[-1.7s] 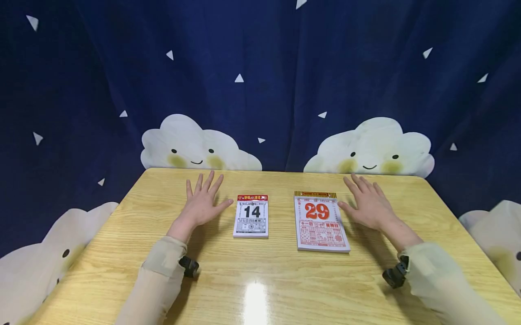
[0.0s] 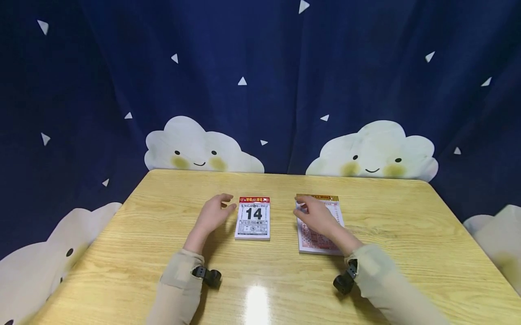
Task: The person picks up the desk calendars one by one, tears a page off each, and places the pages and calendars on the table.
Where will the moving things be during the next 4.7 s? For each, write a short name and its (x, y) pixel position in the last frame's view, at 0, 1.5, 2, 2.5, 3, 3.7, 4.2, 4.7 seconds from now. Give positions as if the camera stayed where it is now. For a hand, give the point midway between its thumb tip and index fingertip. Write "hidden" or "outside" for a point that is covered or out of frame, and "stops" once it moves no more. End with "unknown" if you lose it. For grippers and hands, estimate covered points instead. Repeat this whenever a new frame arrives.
small calendar with red header: (253, 218) (254, 218) (254, 218) (255, 217) (259, 215) (269, 208) (276, 205) (281, 199)
calendar page with black 14: (253, 219) (254, 219) (254, 219) (255, 219) (259, 216) (269, 210) (276, 207) (280, 202)
left hand: (236, 200) (240, 215) (240, 217) (241, 212) (244, 206) (254, 201) (260, 200) (264, 195)
right hand: (296, 203) (272, 217) (271, 222) (273, 223) (278, 216) (287, 206) (295, 203) (300, 197)

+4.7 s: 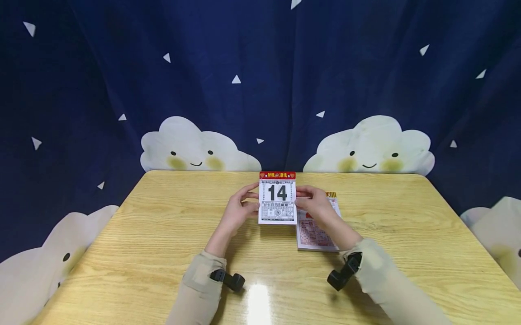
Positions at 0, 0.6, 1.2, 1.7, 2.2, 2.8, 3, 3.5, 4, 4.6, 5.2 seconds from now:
small calendar with red header: (278, 198) (280, 191) stops
calendar page with black 14: (278, 200) (280, 194) (281, 193) (282, 193) (282, 192) (279, 190) (279, 190) (279, 189) (281, 189) (279, 184) (288, 174)
right hand: (297, 195) (300, 187) (302, 185) (302, 186) (303, 184) (286, 200) (282, 210) (282, 211) (286, 208) (292, 193) (301, 172)

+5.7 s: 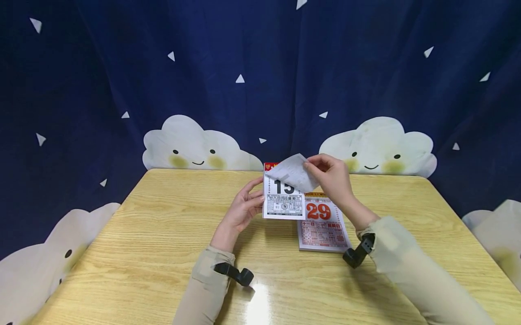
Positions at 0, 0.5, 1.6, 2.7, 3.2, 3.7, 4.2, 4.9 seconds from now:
calendar page with black 14: (293, 172) (296, 171) (297, 169) (299, 171) (301, 170) (300, 170) (306, 169) (307, 163)
right hand: (308, 163) (312, 162) (310, 158) (309, 156) (314, 155) (313, 154) (315, 153) (323, 148)

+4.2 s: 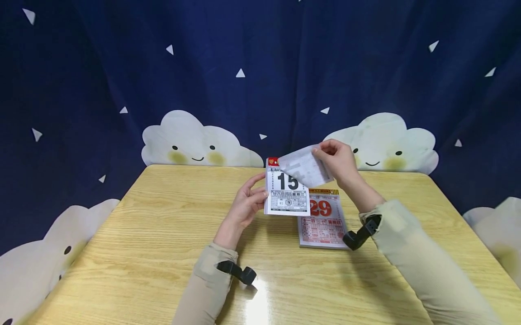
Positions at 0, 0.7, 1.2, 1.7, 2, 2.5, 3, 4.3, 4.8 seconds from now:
small calendar with red header: (287, 187) (284, 185) (277, 183) (276, 183) (272, 184) (264, 186) (257, 189) (248, 202) (247, 207)
calendar page with black 14: (307, 166) (308, 160) (315, 152) (318, 152) (320, 150) (321, 152) (316, 160) (296, 186) (292, 186)
left hand: (269, 183) (265, 183) (260, 181) (258, 182) (255, 182) (247, 184) (240, 187) (235, 198) (234, 201)
right hand: (316, 150) (325, 145) (334, 139) (337, 140) (341, 139) (342, 141) (333, 149) (305, 173) (299, 173)

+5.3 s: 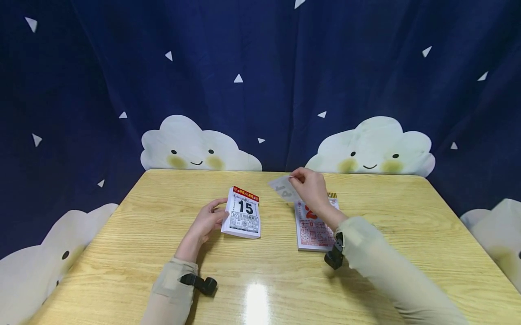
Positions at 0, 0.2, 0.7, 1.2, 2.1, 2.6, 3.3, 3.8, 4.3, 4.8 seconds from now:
small calendar with red header: (243, 212) (242, 212) (241, 213) (239, 215) (234, 216) stops
calendar page with black 14: (286, 189) (286, 189) (270, 200) (268, 209) (272, 214) (272, 213) (269, 222) (265, 222) stops
left hand: (231, 207) (230, 208) (228, 210) (225, 212) (220, 214) (220, 215) (219, 209) (240, 207) (259, 209) (276, 214)
right hand: (292, 177) (291, 178) (279, 197) (270, 218) (261, 232) (262, 232) (266, 225) (286, 215) (301, 210) (315, 210)

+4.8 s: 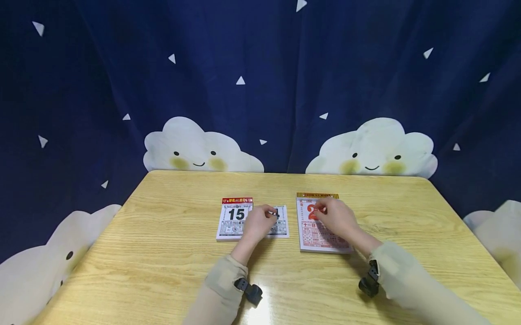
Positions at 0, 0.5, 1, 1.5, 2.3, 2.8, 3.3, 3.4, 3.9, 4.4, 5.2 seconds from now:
large calendar with red 29: (321, 225) (321, 225) (323, 223) (323, 222) (321, 221) (321, 219) (318, 217) (317, 215) (308, 207) (300, 200) (292, 196)
left hand: (278, 215) (291, 219) (298, 221) (299, 223) (300, 220) (300, 216) (297, 215) (296, 212) (286, 203) (276, 197) (269, 192)
right hand: (317, 211) (333, 210) (342, 216) (343, 219) (343, 220) (344, 216) (340, 210) (340, 207) (333, 198) (326, 193) (317, 187)

